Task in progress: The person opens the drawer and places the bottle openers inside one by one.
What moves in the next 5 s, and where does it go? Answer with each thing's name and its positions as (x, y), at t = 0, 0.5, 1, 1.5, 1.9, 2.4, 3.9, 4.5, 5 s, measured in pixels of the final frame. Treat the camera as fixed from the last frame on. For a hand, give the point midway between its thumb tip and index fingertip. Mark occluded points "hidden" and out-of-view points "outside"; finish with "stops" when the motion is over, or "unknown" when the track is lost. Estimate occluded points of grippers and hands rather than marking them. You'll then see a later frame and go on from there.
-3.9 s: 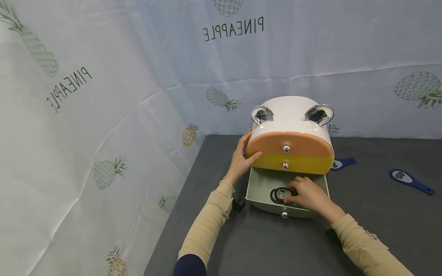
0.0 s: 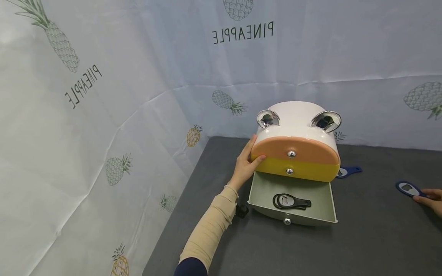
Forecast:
blue bottle opener: hidden hidden hidden (371, 182) (338, 190) (305, 195) (293, 201) stops

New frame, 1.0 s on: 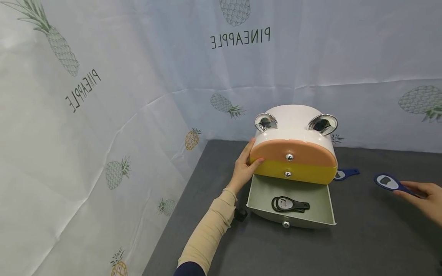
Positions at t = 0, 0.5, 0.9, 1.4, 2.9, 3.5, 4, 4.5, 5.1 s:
blue bottle opener: hidden (368, 183) (335, 192) (303, 197) (291, 203) stops

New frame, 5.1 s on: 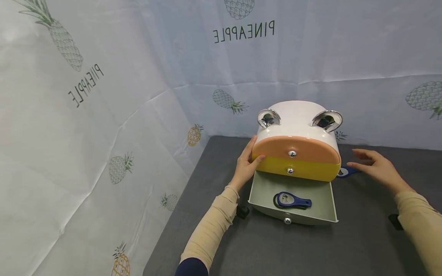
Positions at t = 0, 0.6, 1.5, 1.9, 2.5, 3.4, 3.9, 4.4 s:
blue bottle opener: (348, 171) (349, 171) (349, 171) (351, 170) (364, 172) (336, 187) (303, 192) (291, 196)
right hand: (354, 157) (353, 171) (353, 173) (355, 172) (371, 176) (343, 192) (309, 196) (296, 197)

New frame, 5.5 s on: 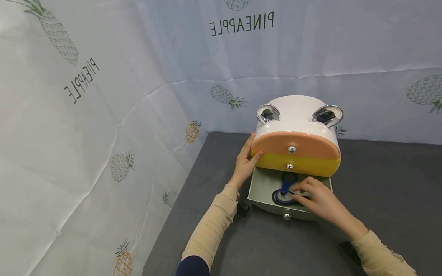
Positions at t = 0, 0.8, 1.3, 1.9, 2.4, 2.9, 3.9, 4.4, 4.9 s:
blue bottle opener: (293, 198) (293, 198) (293, 198) (292, 196) (292, 186) (293, 182) hidden hidden hidden
green drawer with silver knob: (291, 195) (291, 195) (291, 195) (291, 192) (293, 186) (293, 184) (291, 178) stops
right hand: (294, 199) (289, 221) (288, 223) (288, 218) (291, 207) (291, 201) (289, 187) (288, 182) (289, 183)

